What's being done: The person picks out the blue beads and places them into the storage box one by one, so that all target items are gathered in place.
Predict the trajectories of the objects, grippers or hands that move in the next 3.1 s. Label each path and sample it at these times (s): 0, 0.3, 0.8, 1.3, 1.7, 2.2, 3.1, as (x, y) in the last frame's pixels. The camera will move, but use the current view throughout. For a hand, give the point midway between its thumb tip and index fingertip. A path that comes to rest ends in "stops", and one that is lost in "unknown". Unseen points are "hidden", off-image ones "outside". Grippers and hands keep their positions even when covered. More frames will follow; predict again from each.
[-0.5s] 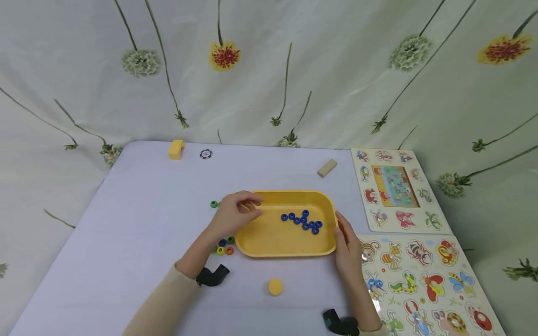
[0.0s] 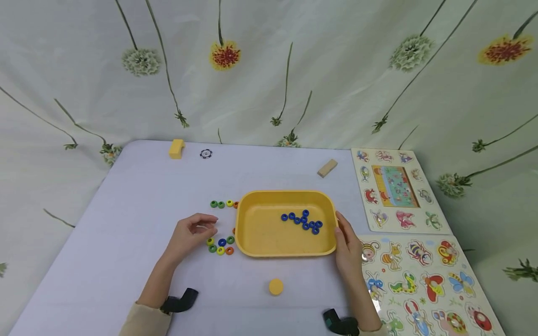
blue ring bead: (222, 243) (222, 243) (222, 243) (222, 246) (222, 245) (220, 236) (289, 221)
left hand: (207, 224) (212, 235) (214, 239) (214, 240) (213, 242) (213, 234) (279, 222)

